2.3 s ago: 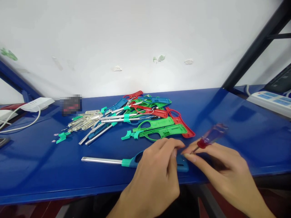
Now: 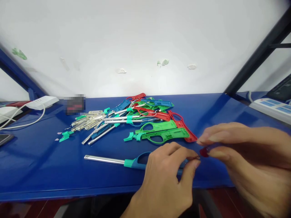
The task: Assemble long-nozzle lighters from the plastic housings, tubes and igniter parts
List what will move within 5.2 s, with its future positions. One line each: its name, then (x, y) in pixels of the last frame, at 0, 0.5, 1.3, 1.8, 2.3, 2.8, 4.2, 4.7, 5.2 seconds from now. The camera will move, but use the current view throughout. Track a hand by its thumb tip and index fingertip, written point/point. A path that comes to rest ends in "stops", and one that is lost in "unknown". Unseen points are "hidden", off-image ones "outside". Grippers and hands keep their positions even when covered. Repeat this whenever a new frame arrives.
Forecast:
left hand: (194, 160)/(201, 161) (192, 160)/(201, 159) (189, 158)/(200, 165) (188, 159)/(200, 164) (186, 159)/(200, 161) (183, 156)/(201, 157) (187, 158)/(195, 163) (189, 161)/(197, 157) (187, 161)/(197, 157)
right hand: (203, 143)/(211, 144) (202, 150)/(218, 150) (195, 152)/(213, 140) (198, 151)/(217, 136) (201, 147)/(217, 136) (210, 143)/(215, 135) (204, 154)/(208, 146) (218, 153)/(217, 147) (205, 155)/(206, 148)

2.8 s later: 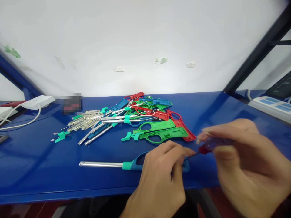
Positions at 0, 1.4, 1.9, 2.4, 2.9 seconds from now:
red-handled screwdriver: (206, 148) (203, 154) (205, 151) (200, 153) (202, 153)
left hand: (181, 156)/(199, 157) (185, 158)/(193, 163) (187, 161)/(195, 157) (185, 161)/(195, 157) (184, 160)/(194, 157)
right hand: (208, 144)/(214, 135) (202, 155)/(206, 147) (217, 154)/(216, 148) (204, 156)/(204, 149) (211, 159)/(212, 153)

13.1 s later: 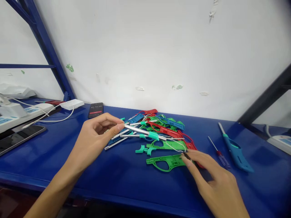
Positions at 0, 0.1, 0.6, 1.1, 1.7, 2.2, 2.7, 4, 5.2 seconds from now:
metal nozzle tube with teal collar and wires: (151, 135) (151, 136) (145, 155) (145, 163) (144, 164) (143, 167) (144, 173) (145, 172) (141, 176)
green lighter housing half: (171, 162) (171, 162) (171, 162) (171, 162) (171, 162) (171, 162) hidden (174, 176) (173, 177)
left hand: (125, 125)/(122, 126) (126, 127)/(123, 129) (125, 143)/(120, 148) (124, 164)/(127, 162) (135, 163)/(136, 167) (134, 171)/(135, 173) (133, 180)/(135, 180) (120, 177)/(146, 172) unknown
right hand: (185, 160)/(184, 157) (184, 160)/(182, 158) (184, 163)/(183, 164) stops

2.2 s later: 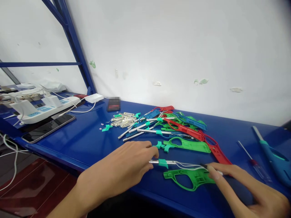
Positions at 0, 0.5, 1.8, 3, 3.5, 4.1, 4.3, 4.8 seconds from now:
metal nozzle tube with teal collar and wires: (161, 163) (162, 169) (163, 168) (157, 171) (159, 171) (159, 171) stops
left hand: (152, 165)/(153, 167) (151, 173)/(153, 174) (139, 168)/(164, 168) unknown

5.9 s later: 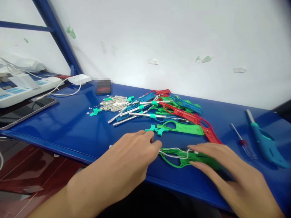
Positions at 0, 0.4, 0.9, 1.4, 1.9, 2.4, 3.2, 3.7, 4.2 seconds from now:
green lighter housing half: (186, 158) (185, 159) (185, 160) (189, 163) (192, 164) (190, 162) stops
left hand: (140, 155)/(154, 159) (142, 152)/(152, 158) (144, 154)/(152, 160) (159, 155)/(160, 160) (156, 156)/(164, 160) (154, 155)/(165, 158) (153, 154)/(167, 156) (157, 154)/(165, 156) (157, 154)/(166, 156)
right hand: (196, 164)/(191, 152) (204, 164)/(196, 158) (207, 165)/(197, 160) (210, 165)/(198, 159) (212, 169)/(201, 162) (213, 169)/(201, 163) (205, 164)/(198, 156) unknown

